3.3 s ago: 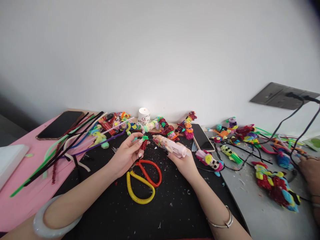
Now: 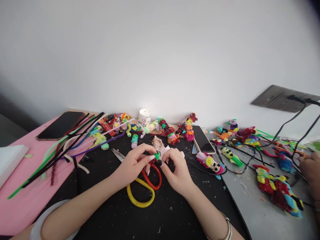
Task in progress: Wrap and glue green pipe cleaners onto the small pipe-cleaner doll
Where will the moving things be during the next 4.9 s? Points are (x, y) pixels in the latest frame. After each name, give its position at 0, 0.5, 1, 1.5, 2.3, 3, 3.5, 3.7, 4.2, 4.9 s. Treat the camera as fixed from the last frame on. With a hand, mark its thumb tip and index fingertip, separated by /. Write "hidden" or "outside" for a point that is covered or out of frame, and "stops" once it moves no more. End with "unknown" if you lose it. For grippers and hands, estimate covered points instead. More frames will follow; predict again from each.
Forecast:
left hand: (154, 156)/(156, 155) (155, 156)/(155, 155) (155, 157)/(156, 156) (155, 158)/(155, 157) (155, 155)/(156, 154) (156, 156)/(158, 152) (158, 162)/(156, 148) (158, 161)/(154, 149) (154, 153)/(152, 152) (146, 145)/(146, 154)
right hand: (163, 162)/(164, 165) (162, 160)/(164, 164) (161, 162)/(164, 163) (161, 163)/(162, 156) (163, 160)/(156, 153) (163, 158)/(157, 156) (165, 157)/(159, 154) (165, 157)/(159, 155) (166, 156)/(160, 155) (167, 156)/(162, 155)

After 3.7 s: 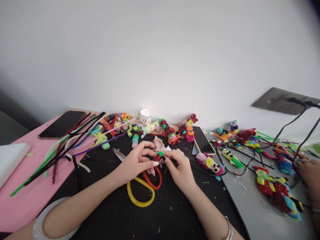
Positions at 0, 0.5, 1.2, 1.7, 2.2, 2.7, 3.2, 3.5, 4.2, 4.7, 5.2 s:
left hand: (158, 162)/(154, 149) (155, 153)/(153, 152) (147, 145)/(146, 154) (147, 145)/(144, 150) (144, 143)/(146, 148) (141, 139)/(147, 145) (146, 142)/(147, 147) (144, 143)/(144, 154) (149, 148)/(143, 153) (138, 138)/(136, 152) (145, 144)/(147, 144)

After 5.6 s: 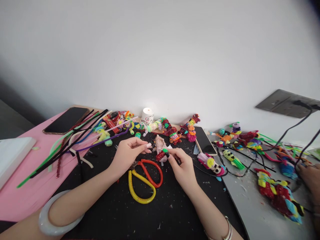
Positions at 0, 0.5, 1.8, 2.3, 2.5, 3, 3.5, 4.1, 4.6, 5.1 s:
left hand: (150, 144)/(149, 145) (148, 142)/(149, 141) (150, 145)/(150, 146) (147, 140)/(141, 151) (149, 141)/(143, 152) (148, 142)/(149, 145) (146, 139)/(145, 149) (149, 144)/(149, 134) (150, 146)/(150, 137) (149, 145)/(147, 133)

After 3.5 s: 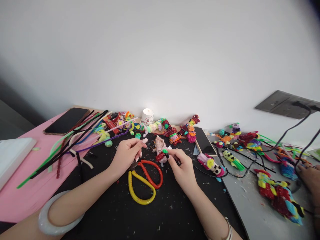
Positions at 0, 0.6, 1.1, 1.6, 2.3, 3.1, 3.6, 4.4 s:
left hand: (145, 140)/(145, 149) (149, 145)/(149, 134) (150, 146)/(150, 138) (149, 145)/(147, 134) (149, 146)/(146, 129) (149, 145)/(148, 132) (149, 144)/(148, 137) (147, 144)/(145, 136)

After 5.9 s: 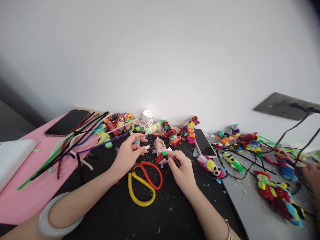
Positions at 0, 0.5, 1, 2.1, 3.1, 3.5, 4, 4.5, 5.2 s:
left hand: (147, 147)/(145, 137) (146, 143)/(147, 134) (142, 146)/(143, 150) (138, 152)/(138, 155) (149, 143)/(150, 146) (150, 144)/(145, 149) (149, 145)/(149, 142) (151, 149)/(154, 144) (159, 164)/(163, 152)

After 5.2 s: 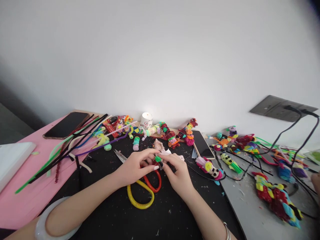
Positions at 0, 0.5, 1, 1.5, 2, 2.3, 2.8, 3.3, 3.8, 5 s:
small red and green pipe-cleaner doll: (157, 160) (157, 159) (156, 158) (143, 141) (141, 139) (141, 140) (132, 135) (133, 132) (135, 134) (150, 145)
pink hot glue gun: (159, 147) (159, 147) (159, 147) (159, 147) (159, 147) (159, 147) (159, 147) (159, 147) (159, 147) (173, 156)
green pipe cleaner: (49, 163) (49, 163) (49, 163) (49, 163) (49, 163) (40, 168) (82, 112) (199, 147) (209, 145) (202, 155)
left hand: (157, 166)/(162, 154) (158, 167)/(160, 155) (156, 165)/(161, 155) (146, 146)/(147, 137) (144, 144)/(144, 137) (145, 144)/(144, 137) (141, 139)/(141, 132) (138, 137)/(135, 128) (140, 138)/(137, 129) (151, 150)/(152, 142)
right hand: (164, 163)/(157, 157) (164, 163)/(158, 157) (164, 162)/(160, 155) (162, 156)/(163, 166) unknown

